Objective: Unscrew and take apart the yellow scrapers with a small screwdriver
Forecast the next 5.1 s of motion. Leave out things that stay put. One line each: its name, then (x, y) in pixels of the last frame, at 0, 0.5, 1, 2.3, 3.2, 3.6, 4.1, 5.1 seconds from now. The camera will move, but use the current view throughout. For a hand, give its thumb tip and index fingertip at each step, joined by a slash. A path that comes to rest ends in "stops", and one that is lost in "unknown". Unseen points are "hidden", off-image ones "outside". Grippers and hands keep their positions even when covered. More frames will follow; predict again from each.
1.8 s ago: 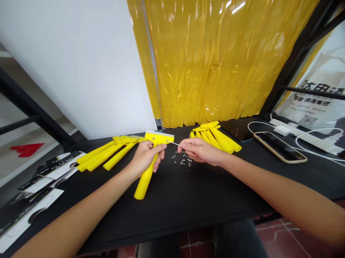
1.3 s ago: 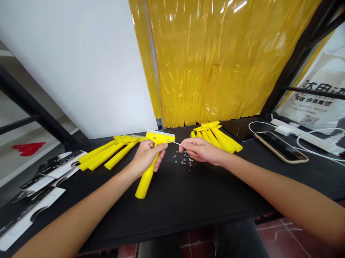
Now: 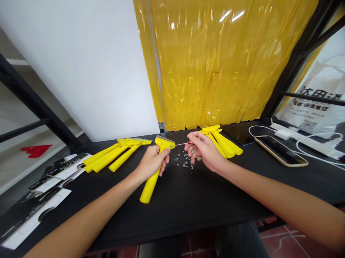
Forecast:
yellow scraper: (155, 168) (159, 171) (156, 170) (160, 173) (160, 174) (159, 173) (160, 174) (159, 178)
small screwdriver: (189, 143) (189, 150) (190, 152) (193, 146) (192, 144) (192, 145) (191, 146) (195, 149)
yellow scraper clamp plate: (164, 144) (167, 148) (169, 149) (172, 150) (170, 149) (170, 149) (170, 149) (176, 155)
metal scraper blade: (166, 139) (168, 144) (170, 145) (174, 146) (171, 145) (171, 145) (171, 145) (177, 151)
left hand: (172, 150)/(168, 162) (173, 151)/(171, 164) (174, 152)/(170, 164) (177, 154)/(173, 167) (175, 153)/(173, 166) (175, 152)/(173, 165) (175, 152)/(173, 166) (179, 157)/(177, 173)
right hand: (188, 136)/(189, 140) (186, 144)/(196, 157) (185, 154)/(192, 153) (191, 144)/(187, 139) (192, 137)/(197, 140) (190, 142)/(189, 137) (189, 146)/(185, 141) (191, 145)/(184, 140)

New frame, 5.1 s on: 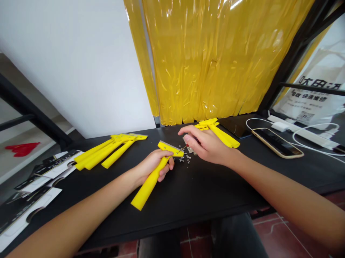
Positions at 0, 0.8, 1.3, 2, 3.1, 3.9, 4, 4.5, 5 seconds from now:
yellow scraper clamp plate: (171, 150) (166, 144) (174, 152) stops
metal scraper blade: (172, 145) (167, 140) (175, 147) (175, 147) (177, 149) stops
left hand: (174, 152)/(173, 168) (168, 143)/(173, 152) (177, 149)/(176, 153) (177, 150)/(176, 153) (178, 151)/(179, 160) (180, 152)/(179, 158) (178, 151)/(178, 159) (180, 152)/(178, 158) (179, 153)/(177, 156)
right hand: (186, 139)/(179, 134) (186, 137)/(182, 128) (187, 139)/(181, 132) (187, 140)/(180, 133) (182, 149)/(175, 137) (184, 147)/(175, 139) (184, 149)/(173, 138) (185, 149)/(174, 136) (184, 148)/(175, 140)

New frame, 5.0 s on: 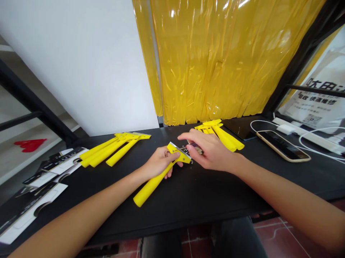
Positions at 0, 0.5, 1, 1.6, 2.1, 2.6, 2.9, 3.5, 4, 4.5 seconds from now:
yellow scraper: (158, 176) (159, 176) (161, 175) (161, 175) (161, 174) (161, 175) (162, 175) (161, 175) (161, 175) (151, 161)
small screwdriver: (190, 148) (190, 147) (190, 144) (191, 148) (192, 146) (192, 144) (192, 146) (192, 146) (193, 145) (189, 139)
yellow scraper clamp plate: (179, 154) (179, 154) (181, 154) (182, 157) (182, 156) (183, 156) (183, 156) (183, 157) (183, 157) (169, 138)
metal scraper blade: (181, 150) (179, 148) (183, 150) (185, 152) (185, 152) (185, 152) (185, 152) (185, 153) (185, 153) (170, 133)
left hand: (183, 153)/(181, 156) (182, 152)/(179, 152) (183, 153)/(178, 151) (184, 155)/(180, 153) (183, 154)/(180, 153) (184, 155)/(180, 154) (184, 154)/(180, 153) (184, 156)/(180, 154) (184, 157)/(180, 153) (171, 141)/(166, 139)

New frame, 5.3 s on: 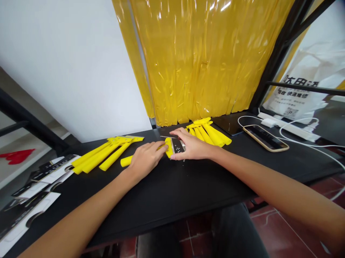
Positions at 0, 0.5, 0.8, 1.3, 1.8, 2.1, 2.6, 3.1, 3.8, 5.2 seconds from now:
yellow scraper: (148, 153) (150, 157) (150, 157) (150, 157) (149, 158) (148, 158) (145, 156) (145, 156) (143, 153) (217, 135)
small screwdriver: (175, 138) (175, 144) (176, 145) (179, 136) (186, 136) (188, 134) (183, 153) (183, 146) (190, 130) hidden
yellow scraper clamp plate: (169, 147) (171, 150) (172, 150) (175, 141) (187, 139) (189, 136) stops
metal scraper blade: (172, 146) (175, 149) (176, 149) (180, 158) (180, 158) (180, 158) (180, 160) (182, 146) (184, 141) (184, 141)
left hand: (164, 152)/(168, 148) (165, 155)/(166, 153) (166, 156)/(167, 154) (165, 154)/(168, 152) (166, 154)/(167, 155) (165, 154)/(167, 155) (162, 150)/(164, 150) (162, 151)/(165, 150) (158, 147)/(162, 146) (126, 142)/(123, 142)
right hand: (172, 159)/(168, 135) (174, 163)/(167, 137) (175, 165)/(166, 137) (176, 156)/(170, 129) (189, 149)/(181, 129) (192, 144)/(184, 134) (184, 157)/(176, 157) (181, 148)/(180, 149) (182, 132)/(183, 134) (203, 129)/(213, 129)

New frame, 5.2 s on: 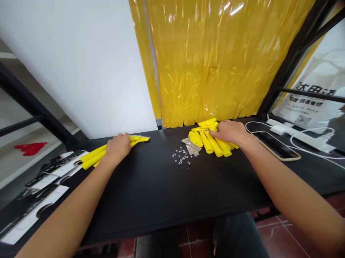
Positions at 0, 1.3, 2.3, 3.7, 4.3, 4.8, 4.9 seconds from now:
small screwdriver: hidden (189, 133) (188, 135) (185, 138) (186, 143) (184, 145) (184, 145)
yellow scraper: (108, 151) (143, 156) (149, 157) (150, 159) (154, 164) stops
left hand: (132, 140)/(129, 140) (161, 138)/(159, 145) (163, 137)/(161, 139) (166, 140)/(162, 148) (169, 146)/(166, 150) (170, 149)/(169, 153) (170, 149)/(169, 153)
right hand: (210, 132)/(219, 133) (187, 135)/(187, 133) (187, 137)/(188, 135) (184, 141)/(182, 139) (184, 140)/(191, 143) (182, 145)/(188, 145) (182, 145)/(188, 145)

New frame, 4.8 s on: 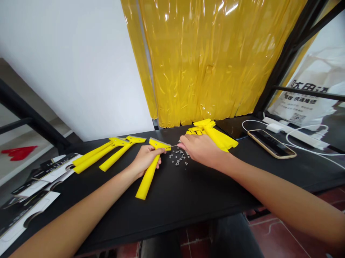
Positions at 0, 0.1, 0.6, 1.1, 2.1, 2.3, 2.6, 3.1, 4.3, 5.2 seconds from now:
small screwdriver: (181, 145) (181, 146) (181, 145) (182, 146) (182, 145) (182, 144) (184, 144) (186, 141) (192, 142) (189, 136)
yellow scraper: (151, 168) (151, 168) (147, 167) (148, 167) (149, 168) (148, 166) (146, 166) (149, 164) (157, 169) (159, 169)
left hand: (167, 150)/(166, 154) (167, 150)/(166, 154) (166, 149)/(166, 155) (167, 150)/(167, 154) (167, 150)/(168, 155) (166, 149)/(166, 155) (167, 150)/(163, 156) (172, 144)/(169, 153) (177, 146)/(178, 159) (178, 145)/(179, 148)
right hand: (179, 145)/(185, 145) (179, 146)/(184, 146) (177, 148)/(177, 141) (181, 146)/(174, 138) (182, 143)/(177, 134) (182, 146)/(176, 135) (183, 146)/(177, 132) (184, 139)/(180, 133) (189, 138)/(183, 135) (191, 133)/(185, 130)

